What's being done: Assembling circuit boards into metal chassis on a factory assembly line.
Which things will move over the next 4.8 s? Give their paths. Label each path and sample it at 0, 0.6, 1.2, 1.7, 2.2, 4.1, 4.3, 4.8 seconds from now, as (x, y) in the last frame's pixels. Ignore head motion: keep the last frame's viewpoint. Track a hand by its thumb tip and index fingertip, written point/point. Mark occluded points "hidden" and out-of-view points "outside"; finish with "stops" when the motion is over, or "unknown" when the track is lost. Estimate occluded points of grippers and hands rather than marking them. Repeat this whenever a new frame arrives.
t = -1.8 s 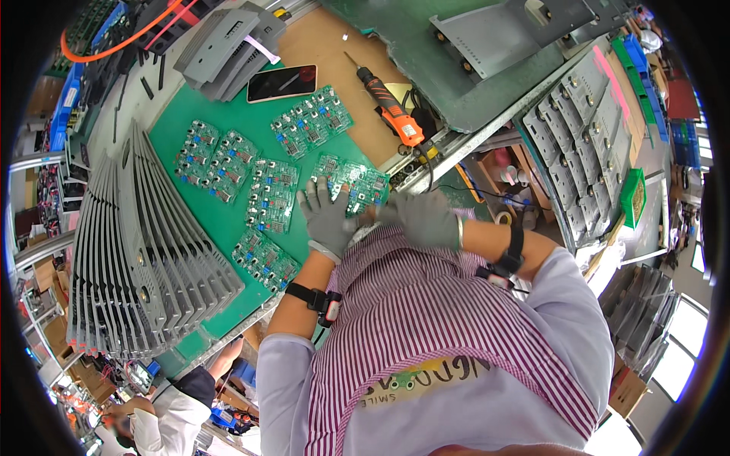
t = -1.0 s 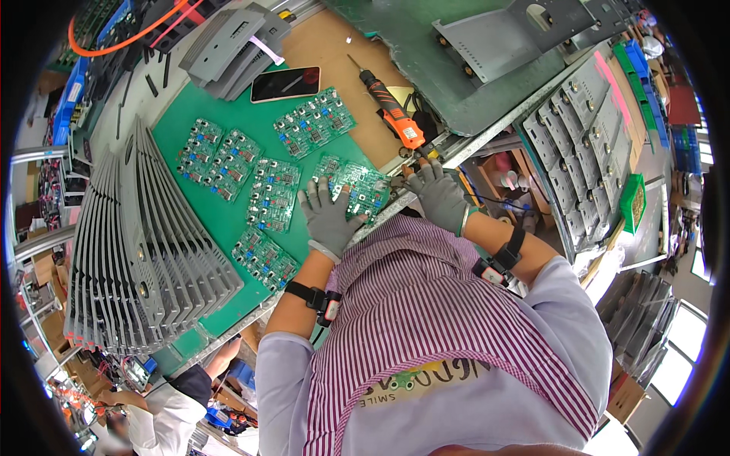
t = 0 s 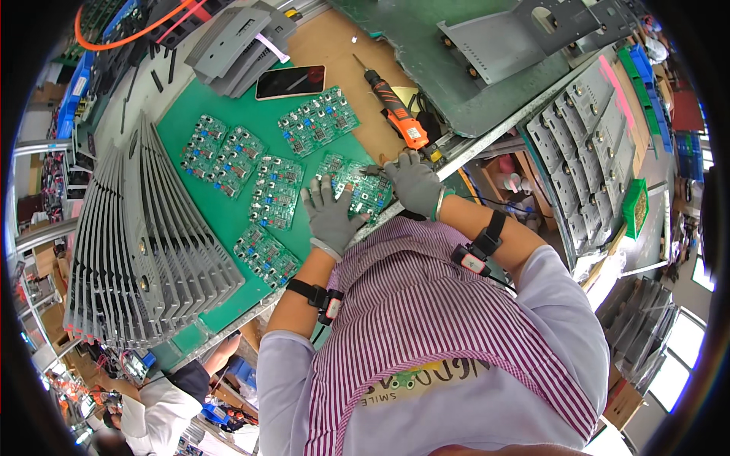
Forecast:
small cutting pliers: (376, 171) (360, 192) (360, 168) (382, 159) (400, 148) (348, 100) (310, 163) (293, 170)
green circuit board panel: (276, 192) (276, 192) (276, 192) (276, 192) (281, 184) (223, 178) (228, 194) (211, 231)
right hand: (402, 184)/(393, 163) (382, 204)/(363, 189) (384, 185)/(370, 160) (397, 172)/(379, 153) (420, 168)/(398, 142) (382, 123)/(355, 93) (359, 157)/(320, 142) (342, 169)/(308, 147)

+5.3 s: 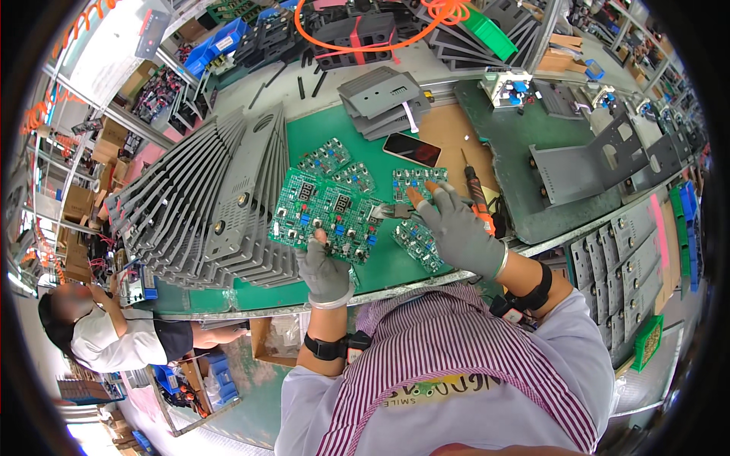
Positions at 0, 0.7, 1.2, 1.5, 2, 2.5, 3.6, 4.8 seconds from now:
small cutting pliers: (400, 211) (409, 213) (405, 209) (403, 211) (406, 209) (385, 294) (383, 181) (497, 215)
green circuit board panel: (326, 217) (332, 218) (327, 219) (326, 218) (328, 215) (336, 211) (361, 215) (369, 237)
left hand: (334, 237)/(329, 230) (342, 234)/(340, 226) (345, 234)/(335, 227) (338, 235)/(332, 228) (340, 230)/(334, 224) (344, 227)/(342, 219) (367, 233)/(364, 217) (389, 197)/(381, 181)
right hand: (432, 222)/(418, 194) (447, 227)/(424, 197) (451, 230)/(426, 198) (441, 232)/(413, 198) (445, 234)/(418, 201) (423, 290)/(395, 278) (417, 195)/(402, 168) (512, 246)/(508, 223)

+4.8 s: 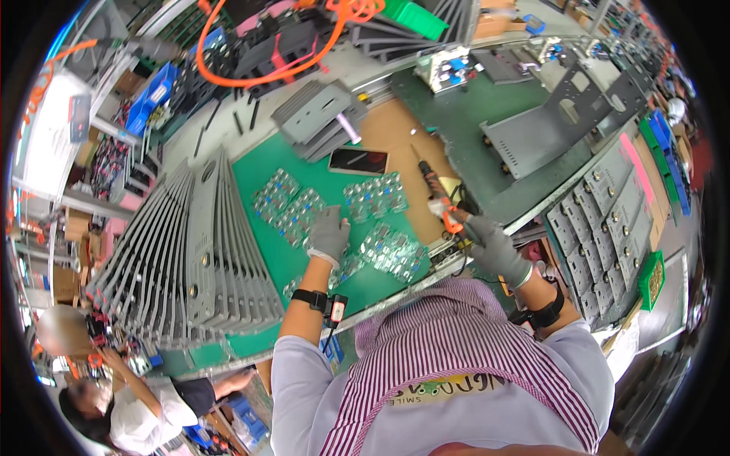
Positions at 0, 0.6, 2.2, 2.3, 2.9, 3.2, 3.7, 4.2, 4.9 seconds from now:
small cutting pliers: (454, 215) (463, 208) (381, 221) (382, 221) (358, 198) (343, 286) (351, 190) (392, 210) (483, 190)
green circuit board panel: (375, 196) (365, 203) (300, 225) (299, 225) (302, 221) (312, 220) (325, 227) (357, 230) (360, 206)
left hand: (343, 223)/(332, 208) (353, 210)/(340, 184) (325, 245)/(321, 237) (326, 244)/(319, 234) (321, 243)/(308, 228) (327, 240)/(305, 216) (345, 245)/(322, 227) (357, 259)/(352, 237) (362, 211)/(342, 224)
right hand: (476, 242)/(466, 220) (471, 238)/(465, 210) (417, 237)/(401, 212) (417, 238)/(401, 213) (396, 214)/(379, 191) (385, 269)/(365, 250) (385, 208)/(371, 178) (423, 227)/(407, 209) (501, 224)/(493, 207)

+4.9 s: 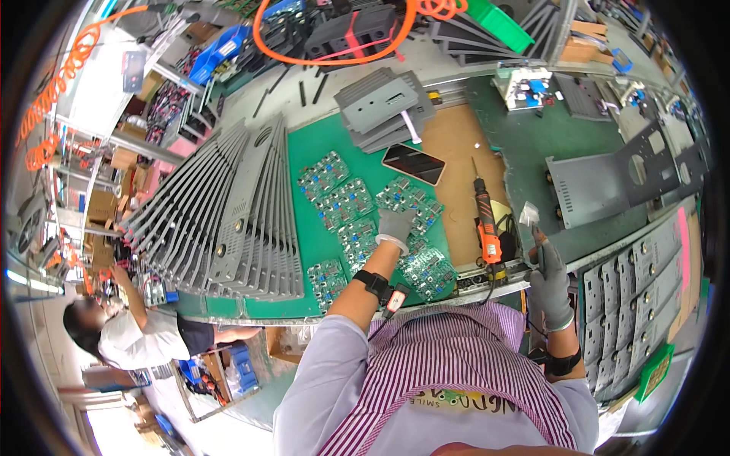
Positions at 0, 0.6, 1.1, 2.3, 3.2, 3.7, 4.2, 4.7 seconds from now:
small cutting pliers: (534, 231) (535, 240) (498, 240) (363, 235) (353, 223) (329, 281) (353, 204) (426, 237)
green circuit board panel: (343, 203) (359, 201) (357, 197) (276, 231) (302, 236) (319, 231) (325, 237) (321, 220)
left hand: (411, 210)/(388, 216) (356, 200)/(342, 189) (353, 202)/(339, 182) (287, 247)/(275, 224) (316, 258)/(291, 238) (328, 251)/(313, 232) (338, 255)/(322, 237) (325, 222)/(305, 207)
right hand: (540, 273)/(538, 252) (537, 284)/(531, 243) (503, 287)/(495, 241) (393, 257)/(379, 234) (392, 242)/(375, 216) (359, 293)/(340, 271) (395, 229)/(381, 197) (454, 265)/(440, 244)

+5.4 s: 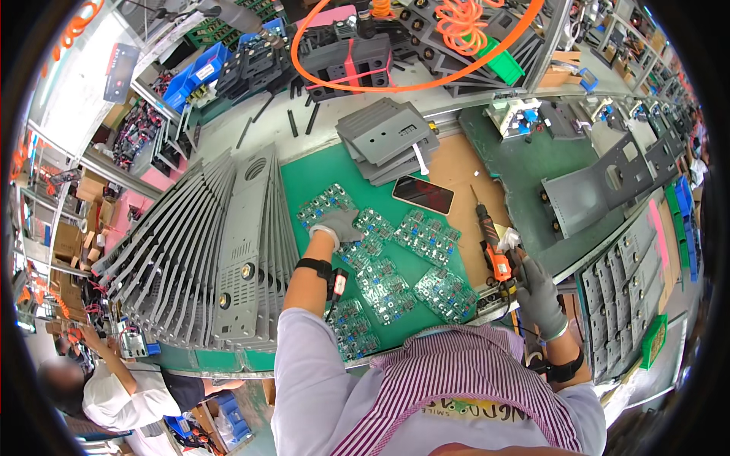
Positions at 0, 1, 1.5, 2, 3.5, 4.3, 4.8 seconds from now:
small cutting pliers: (516, 253) (493, 248) (462, 247) (437, 330) (450, 296) (526, 262) (475, 284)
green circuit board panel: (325, 207) (357, 181) (434, 266) (444, 274) (400, 233) (322, 200) (321, 204)
left hand: (356, 232)/(352, 206) (341, 189)/(331, 183) (385, 247)/(359, 221) (396, 258)/(372, 242) (391, 240)/(370, 245) (318, 204)/(299, 208) (461, 292)/(468, 279)
right hand: (524, 286)/(523, 267) (505, 271)/(499, 250) (484, 263)/(481, 242) (467, 308)/(456, 284) (477, 304)/(470, 289) (533, 285)/(530, 261) (501, 296)/(490, 280)

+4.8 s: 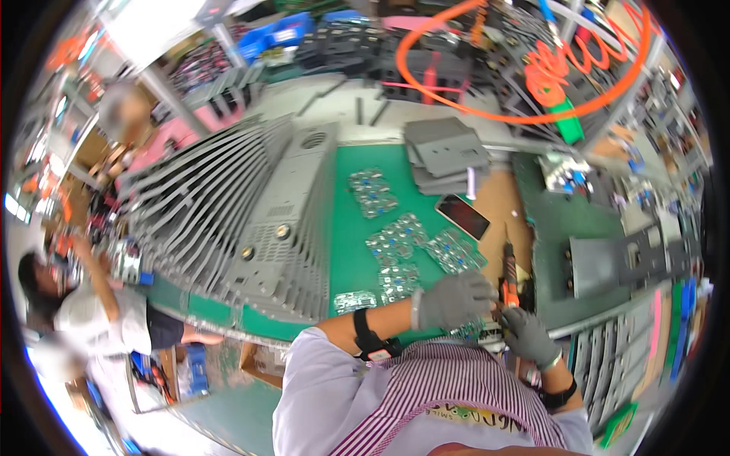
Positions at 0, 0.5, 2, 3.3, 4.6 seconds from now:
small cutting pliers: (498, 310) (483, 330) (353, 247) (352, 273) hidden
green circuit board panel: (355, 303) (355, 303) (355, 303) (403, 363) (546, 428)
left hand: (482, 314)/(492, 304) (455, 335)/(457, 319) (318, 363)/(321, 357) (384, 364)/(393, 344) (567, 418)/(553, 423)
right hand: (511, 332)/(507, 313) (506, 335)/(486, 317) (359, 252)/(360, 238) (433, 373)/(446, 350) (545, 433)/(557, 424)

